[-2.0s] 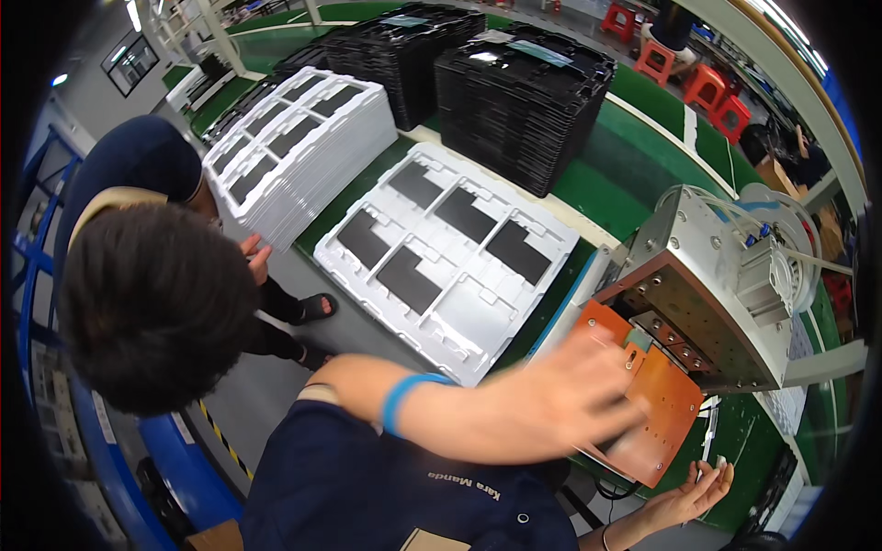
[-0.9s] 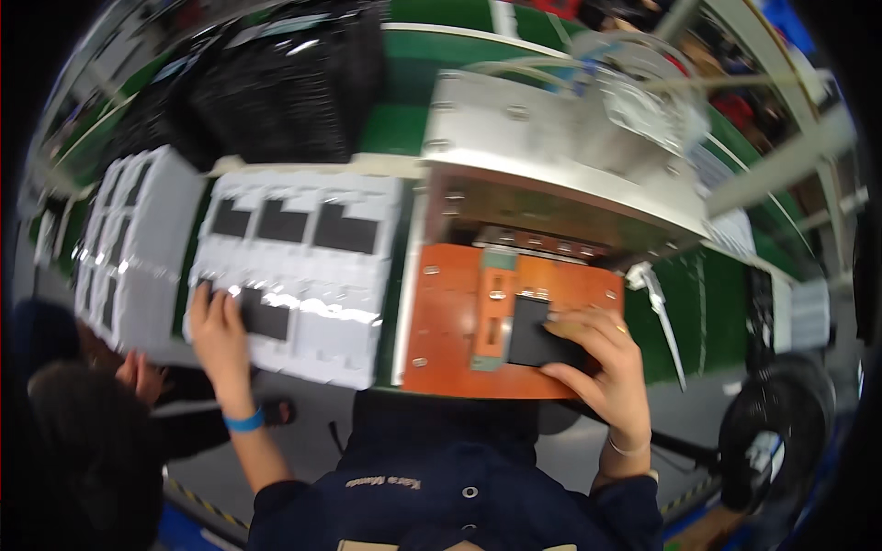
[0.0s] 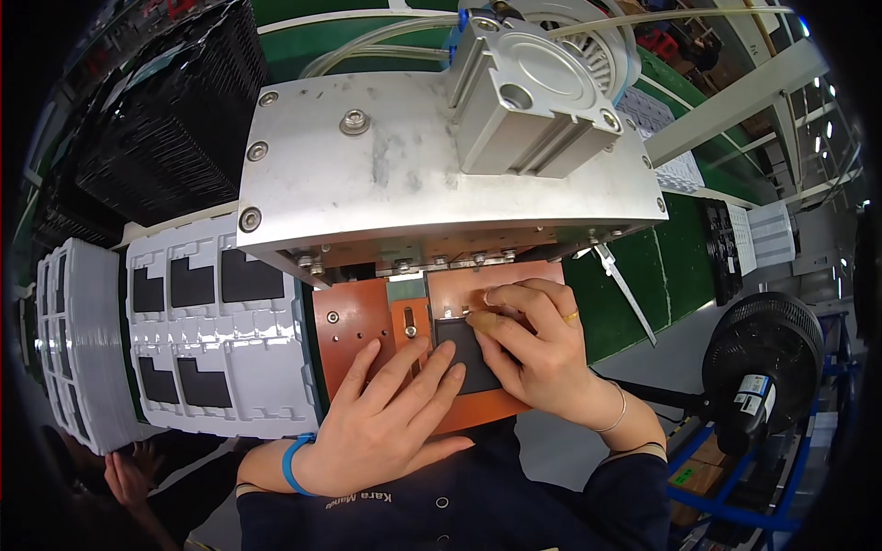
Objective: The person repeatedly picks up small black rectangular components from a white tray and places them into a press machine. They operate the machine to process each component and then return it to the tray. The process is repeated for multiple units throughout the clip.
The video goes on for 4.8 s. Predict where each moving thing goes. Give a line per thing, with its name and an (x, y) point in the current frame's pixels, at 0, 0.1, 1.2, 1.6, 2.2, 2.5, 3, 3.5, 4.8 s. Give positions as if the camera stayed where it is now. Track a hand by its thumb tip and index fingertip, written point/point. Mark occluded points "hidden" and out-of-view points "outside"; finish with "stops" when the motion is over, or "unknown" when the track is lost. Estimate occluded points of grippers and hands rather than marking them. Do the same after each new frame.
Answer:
black L-shaped component: (469, 355) (468, 354) (471, 336) (464, 313) (466, 321) (466, 314) (457, 395) (259, 392) (262, 402)
left hand: (463, 438)/(451, 374) (463, 439)/(451, 374) (465, 458)/(444, 356) (464, 435)/(450, 347) (466, 435)/(451, 354) (465, 422)/(450, 347) (455, 428)/(435, 354) (257, 373)/(225, 353) (127, 342)/(134, 348)
right hand: (486, 331)/(477, 314) (486, 332)/(478, 315) (489, 373)/(492, 335) (485, 353)/(490, 318) (486, 359)/(491, 324) (488, 350)/(493, 320) (484, 419)/(515, 379) (420, 436)/(431, 441) (320, 470)/(296, 473)

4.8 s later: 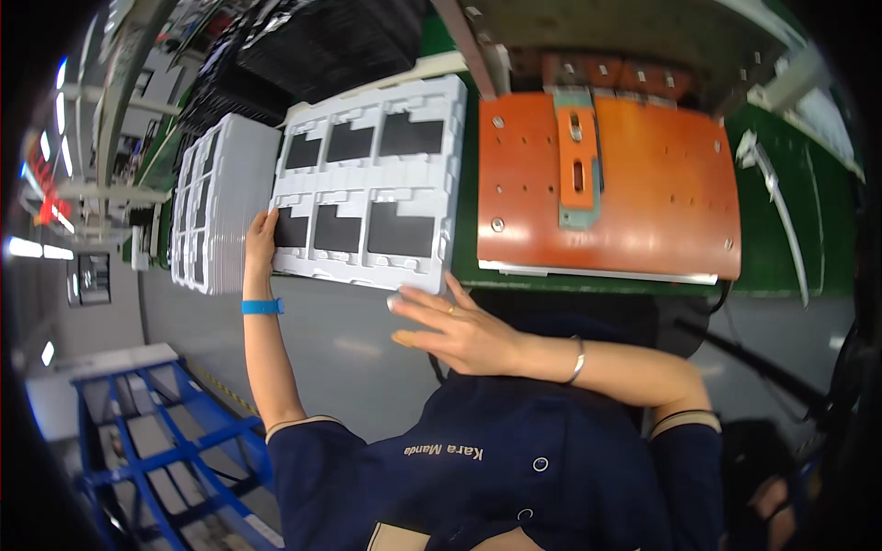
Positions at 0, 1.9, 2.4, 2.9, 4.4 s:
white six-pocket tray: (365, 186) (355, 167) (353, 167) (352, 164) (275, 191)
right hand: (431, 346)/(404, 340) (412, 257)/(403, 266) (410, 260)/(403, 269) (413, 257)/(406, 272) (465, 264)/(450, 291)

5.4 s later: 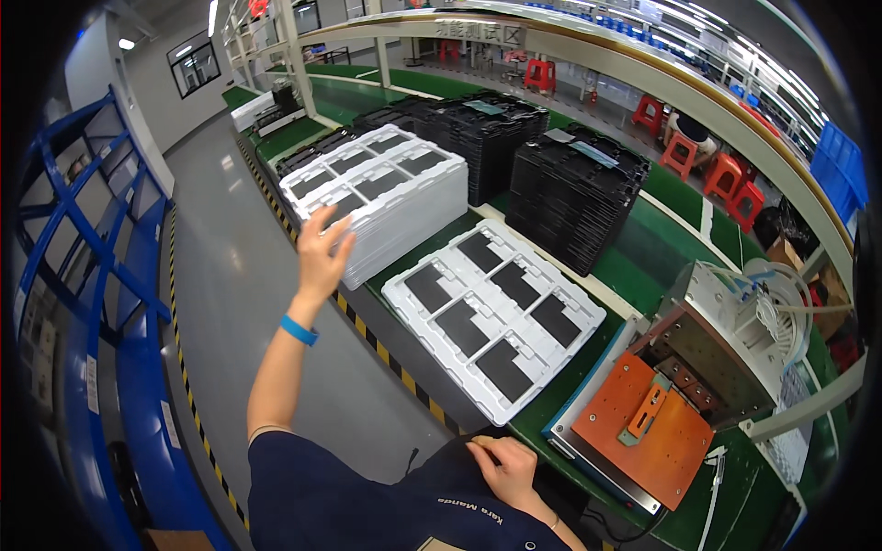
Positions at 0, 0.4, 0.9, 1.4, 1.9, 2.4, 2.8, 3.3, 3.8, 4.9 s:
black L-shaped component: (555, 320) (555, 320) (555, 320) (551, 309) (550, 307) (656, 453) (644, 451) stops
black L-shaped component: (480, 252) (480, 252) (480, 252) (489, 260) (498, 268) (510, 291) (519, 312) stops
left hand: (351, 234)/(346, 215) (350, 232)/(353, 217) (359, 235)/(361, 217) (505, 252)/(500, 249) (521, 241)/(503, 246) (594, 355)/(591, 341) (572, 501)/(625, 467) (570, 500)/(624, 466) (574, 506)/(624, 460) (595, 485)/(633, 447)
right hand: (473, 444)/(479, 436) (499, 432)/(500, 415) (517, 474)/(513, 461) (547, 328)/(575, 310) (564, 322)/(573, 307) (661, 460)/(670, 448) (652, 449)/(658, 429) (648, 446)/(653, 423) (633, 482)/(655, 457) (645, 464)/(663, 447)

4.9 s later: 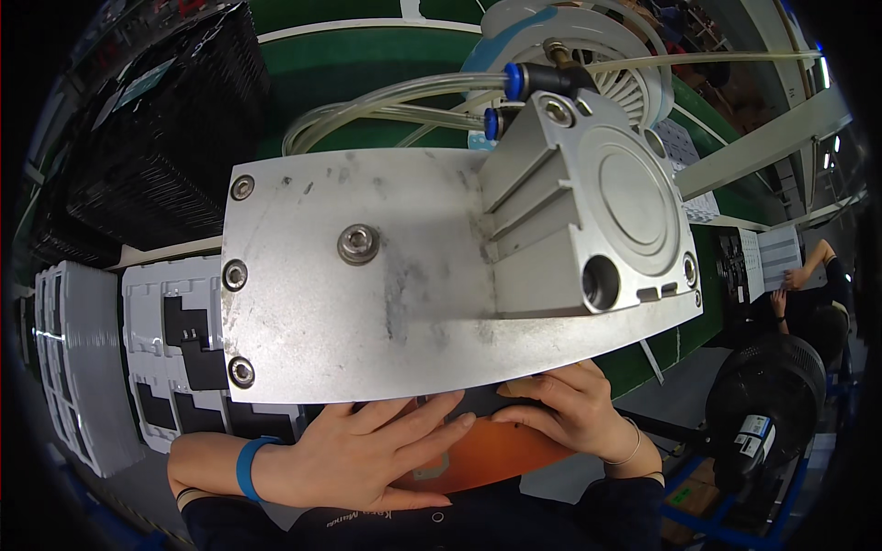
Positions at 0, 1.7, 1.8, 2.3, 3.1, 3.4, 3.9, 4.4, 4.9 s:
black L-shaped component: (482, 401) (245, 364) (140, 305) (162, 301) (143, 323) stops
black L-shaped component: (204, 366) (204, 366) (204, 366) (207, 342) (483, 421) (477, 421) (477, 418) (480, 397) (478, 379)
left hand: (447, 504)/(461, 424) (208, 384)/(184, 329) (123, 309)/(119, 284) (156, 304)/(152, 287) (416, 497)/(437, 457) (448, 512)/(471, 445) (446, 514)/(470, 446) (439, 515)/(456, 431) (447, 496)/(458, 420)
right hand: (497, 420)/(506, 391) (375, 488)/(352, 425) (288, 468)/(254, 430) (231, 352)/(235, 323) (504, 392)/(501, 380) (490, 400)/(468, 376) (484, 399)/(459, 380) (495, 430)/(500, 400) (495, 417)/(502, 387)

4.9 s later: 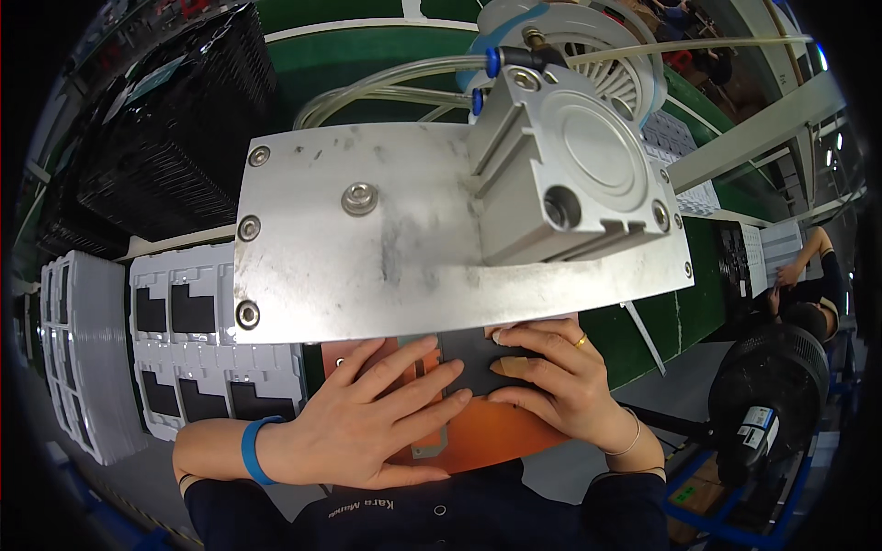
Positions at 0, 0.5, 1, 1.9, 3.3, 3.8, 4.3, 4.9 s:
black L-shaped component: (477, 358) (480, 378) (480, 384) (482, 373) (359, 408) (193, 340) (252, 296) (252, 296)
black L-shaped component: (192, 310) (192, 310) (192, 310) (192, 310) (192, 310) (192, 310) (192, 310) (199, 294)
black L-shaped component: (203, 401) (203, 401) (203, 401) (203, 401) (203, 401) (203, 401) (203, 401) (225, 404)
right hand: (495, 399)/(501, 368) (494, 402)/(504, 373) (494, 402)/(505, 374) (495, 399)/(507, 375) (477, 440)/(472, 419) (565, 318)/(570, 307) (514, 388)/(508, 385) (212, 307)/(215, 267)

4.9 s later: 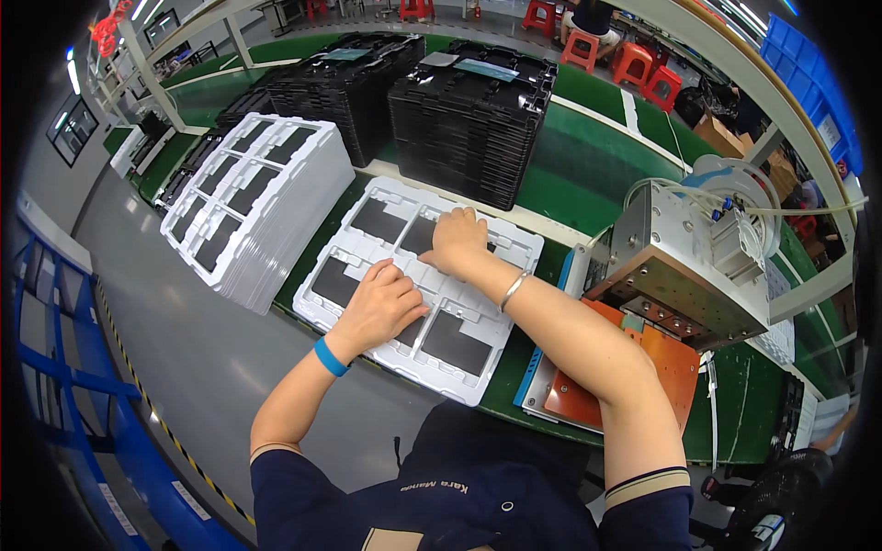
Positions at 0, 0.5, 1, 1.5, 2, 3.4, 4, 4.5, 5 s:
black L-shaped component: (420, 237) (539, 276) (640, 390) (638, 388) (642, 386) (641, 376) (664, 358) (428, 221) (437, 236)
black L-shaped component: (404, 325) (470, 312) (485, 299) (485, 299) (485, 299) (485, 299) (485, 299) (485, 299) (463, 294)
left hand: (423, 311)/(411, 305) (491, 301)/(469, 294) (572, 412)/(580, 377) (574, 463)/(613, 412) (568, 463)/(607, 412) (594, 438)/(618, 387) (610, 403)/(639, 362) (417, 220)/(413, 203) (426, 283)/(439, 250)
right hand: (425, 253)/(445, 228) (561, 306)/(567, 274) (640, 389)/(651, 378) (636, 383)/(636, 360) (636, 390)/(649, 355) (633, 403)/(648, 381) (649, 395)/(664, 369) (525, 341)/(536, 302) (479, 304)/(487, 286)

